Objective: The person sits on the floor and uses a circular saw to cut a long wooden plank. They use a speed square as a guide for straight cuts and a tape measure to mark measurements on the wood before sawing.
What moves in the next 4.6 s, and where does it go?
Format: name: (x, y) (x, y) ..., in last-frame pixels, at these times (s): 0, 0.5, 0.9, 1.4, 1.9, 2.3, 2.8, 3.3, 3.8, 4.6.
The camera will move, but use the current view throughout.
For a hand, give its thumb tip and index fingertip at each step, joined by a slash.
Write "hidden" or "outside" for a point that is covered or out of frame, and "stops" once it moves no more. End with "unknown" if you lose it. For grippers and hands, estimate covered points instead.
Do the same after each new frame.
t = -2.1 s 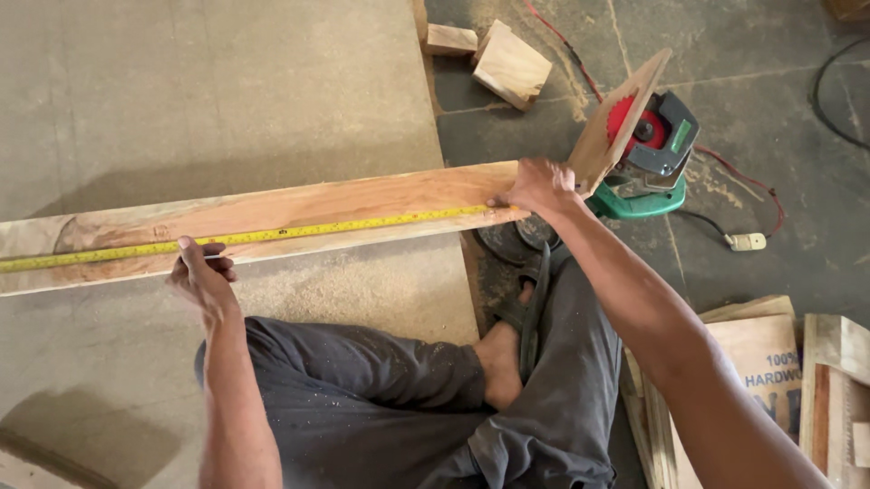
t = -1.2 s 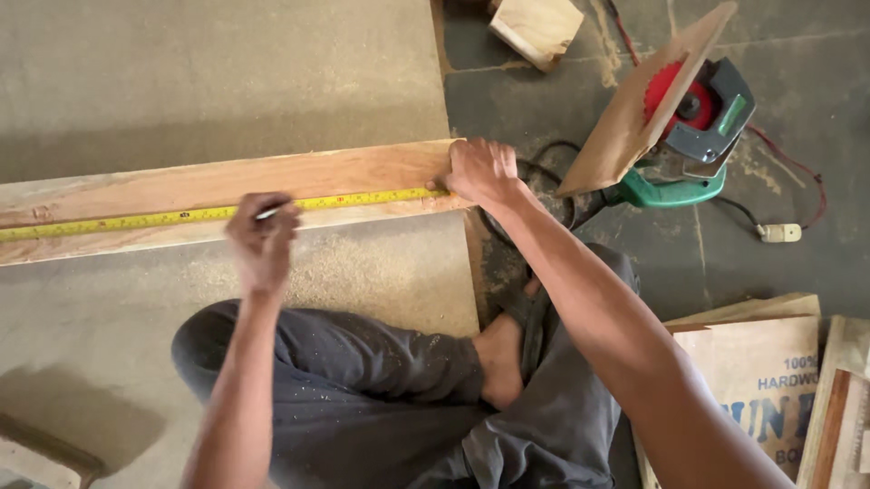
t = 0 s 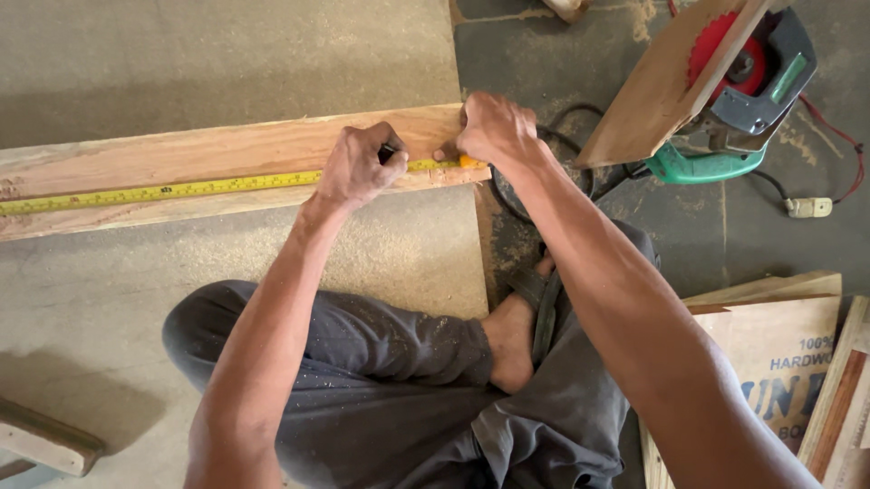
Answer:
yellow tape measure: (473, 159) (472, 158) (472, 158) (471, 157) (470, 157) (465, 176) (471, 209) (343, 311) (227, 429) (227, 429)
pencil: (389, 149) (387, 146) (386, 142) (386, 142) (390, 140) (400, 277) (396, 271) hidden hidden hidden
left hand: (403, 148)/(399, 153) (399, 148)/(398, 152) (400, 145)/(397, 148) (395, 147)/(397, 150) (404, 145)/(405, 144) (402, 272)/(414, 263) (405, 271)/(411, 258) (301, 288)/(342, 273) (197, 396)/(167, 385) (23, 352)/outside
right hand: (447, 150)/(472, 135) (438, 154)/(471, 134) (441, 149)/(471, 132) (441, 150)/(468, 130) (443, 142)/(466, 124) (449, 173)/(460, 164) (457, 214)/(467, 211) (360, 270)/(354, 246) (481, 226)/(468, 173) (466, 214)/(474, 174)

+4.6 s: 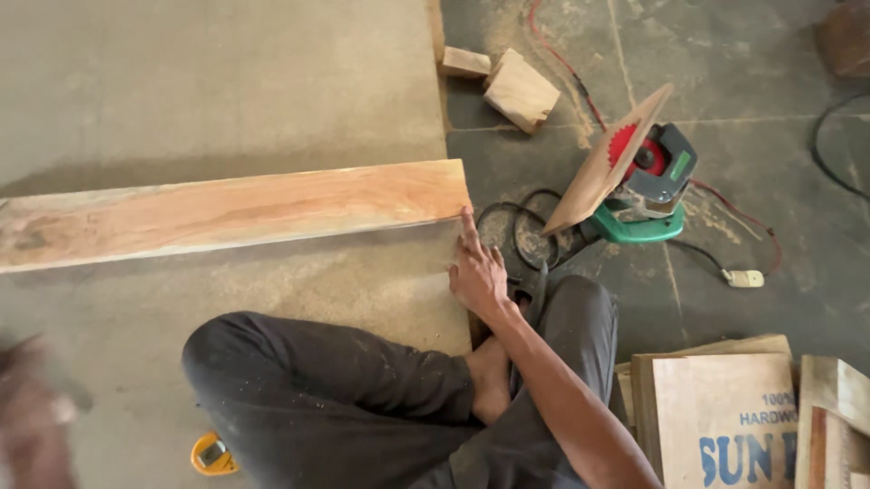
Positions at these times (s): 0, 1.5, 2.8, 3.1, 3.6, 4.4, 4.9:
long wooden plank: (217, 215) (217, 215) (217, 215) (217, 215) (217, 215) (195, 218) (191, 240)
left hand: (69, 345)/(13, 316) (314, 208)/(307, 188) (425, 247)/(427, 245) (416, 162)/(418, 159) (426, 248)/(428, 243) (334, 204)/(313, 205) (317, 200)/(294, 191)
right hand: (454, 269)/(461, 237) (345, 229)/(342, 188) (339, 227)/(341, 204) (344, 237)/(340, 193) (343, 214)/(346, 191) (444, 221)/(413, 160) (449, 225)/(422, 186)

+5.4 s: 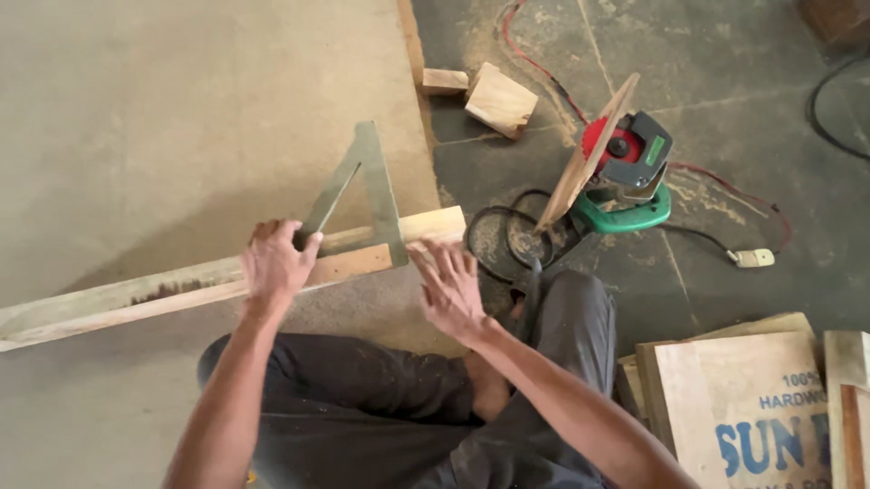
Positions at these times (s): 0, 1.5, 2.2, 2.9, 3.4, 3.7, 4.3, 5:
pencil: hidden (276, 243) (275, 243) (271, 233) (389, 213) (404, 220) (410, 231) (418, 245)
speed square with wooden fence: (356, 206) (349, 205) (348, 205) (346, 207) stops
left hand: (319, 235)/(298, 226) (306, 244)/(290, 234) (305, 243)/(289, 233) (295, 232)/(286, 218) (400, 217)/(407, 213) (418, 228)/(426, 207) (405, 195)/(415, 188) (418, 237)/(423, 217)
right hand: (428, 285)/(411, 244) (342, 271)/(324, 237) (343, 275)/(322, 236) (338, 267)/(321, 234) (324, 252)/(328, 237) (322, 258)/(326, 241) (324, 263)/(324, 243) (335, 262)/(333, 236)

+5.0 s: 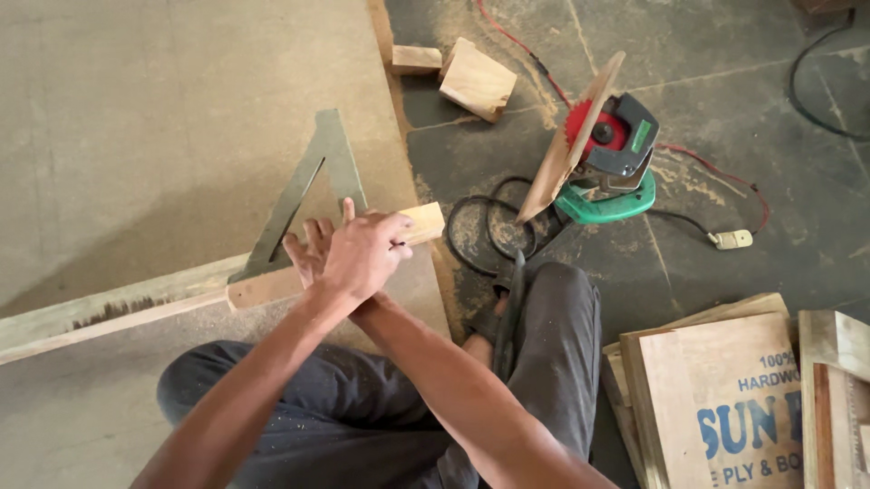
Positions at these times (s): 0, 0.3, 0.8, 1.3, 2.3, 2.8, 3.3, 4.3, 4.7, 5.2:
long wooden plank: (188, 292) (173, 290) (155, 227) (182, 207) (211, 214) stops
pencil: (398, 244) (273, 236) (223, 366) (236, 337) hidden hidden hidden hidden hidden hidden
speed square with wooden fence: (313, 201) (318, 176) (321, 128) (355, 176) (336, 160) (339, 159) (336, 157) (313, 159) (326, 163) (349, 167)
left hand: (398, 236)/(402, 215) (299, 235)/(277, 203) (201, 371)/(178, 354) (225, 339)/(217, 323) (284, 203)/(270, 199) (290, 201)/(276, 198) (282, 203)/(271, 199) (376, 127)/(383, 119) (396, 194)/(393, 206) (359, 118)/(371, 88)
right hand: (311, 264)/(306, 237) (305, 247)/(287, 217) (325, 187)/(303, 162) (371, 222)/(337, 183) (316, 204)/(310, 165) (315, 206)/(311, 168) (326, 214)/(310, 176) (324, 224)/(307, 186) (324, 218)/(305, 176) (355, 217)/(334, 174)

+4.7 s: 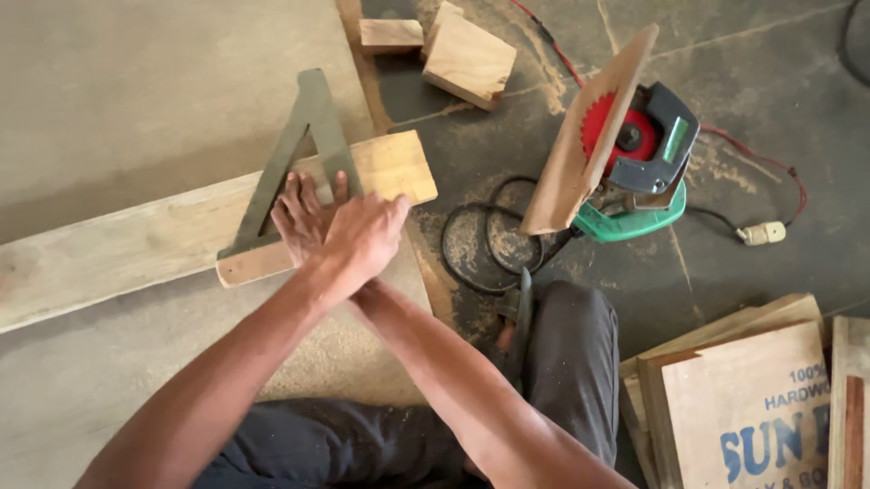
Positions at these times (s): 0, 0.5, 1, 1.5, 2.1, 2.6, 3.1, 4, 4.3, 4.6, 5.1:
speed square with wooden fence: (299, 174) (327, 175) (309, 165) (326, 176) (316, 179) (309, 184) (308, 185) (318, 183) stops
green circular saw: (625, 158) (625, 158) (625, 158) (625, 158) (625, 158) (625, 158) (625, 158) (622, 150) (560, 166) (475, 241) (438, 243)
left hand: (384, 210)/(382, 222) (332, 124)/(342, 87) (104, 400)/(62, 375) (303, 159)/(283, 123) (293, 164)/(271, 163) (289, 166)/(264, 161) (290, 167)/(265, 161) (298, 154)/(270, 163) (303, 149)/(276, 160) stops
right hand: (303, 238)/(275, 192) (340, 231)/(310, 184) (298, 266)/(301, 185) (296, 215)/(303, 162) (555, 251)/(546, 243) (360, 233)/(356, 232) (360, 234)/(358, 233) (657, 188)/(647, 176) (631, 149)/(623, 132) (519, 234)/(514, 217) (461, 257)/(468, 258)

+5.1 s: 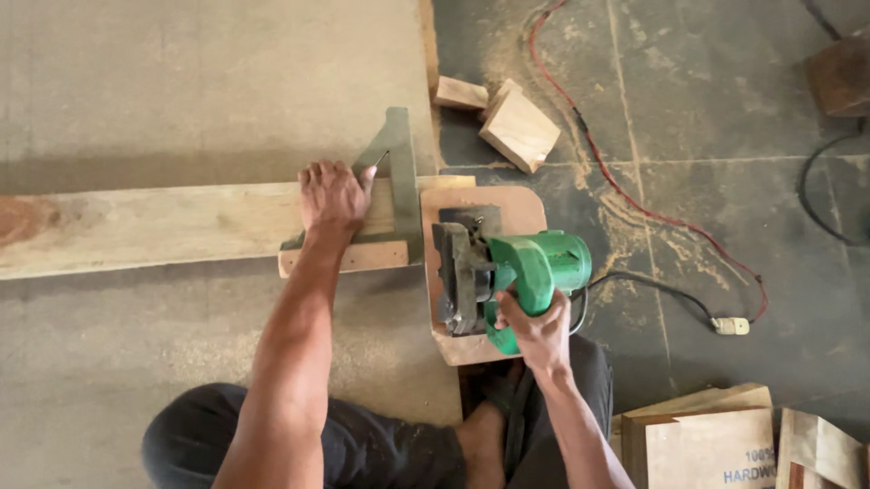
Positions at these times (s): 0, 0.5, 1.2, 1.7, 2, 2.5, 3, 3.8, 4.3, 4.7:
green circular saw: (500, 274) (498, 267) (495, 240) (491, 224) (487, 214) (487, 198) (484, 183) (476, 91) (530, 247) (504, 273)
left hand: (373, 168)/(336, 168) (374, 164)/(337, 163) (376, 164)/(343, 165) (374, 165)/(345, 172) (373, 166)/(343, 173) (373, 165)/(346, 177) (373, 165)/(348, 181) (373, 162)/(341, 164) stops
right hand: (501, 292)/(505, 294) (505, 288)/(507, 287) (504, 254)/(508, 264) (499, 231)/(501, 240) (497, 218)/(498, 228) (495, 200)/(494, 215) (493, 183)/(490, 197) (482, 88)/(485, 84) (542, 249)/(542, 240) (518, 287)/(514, 280)

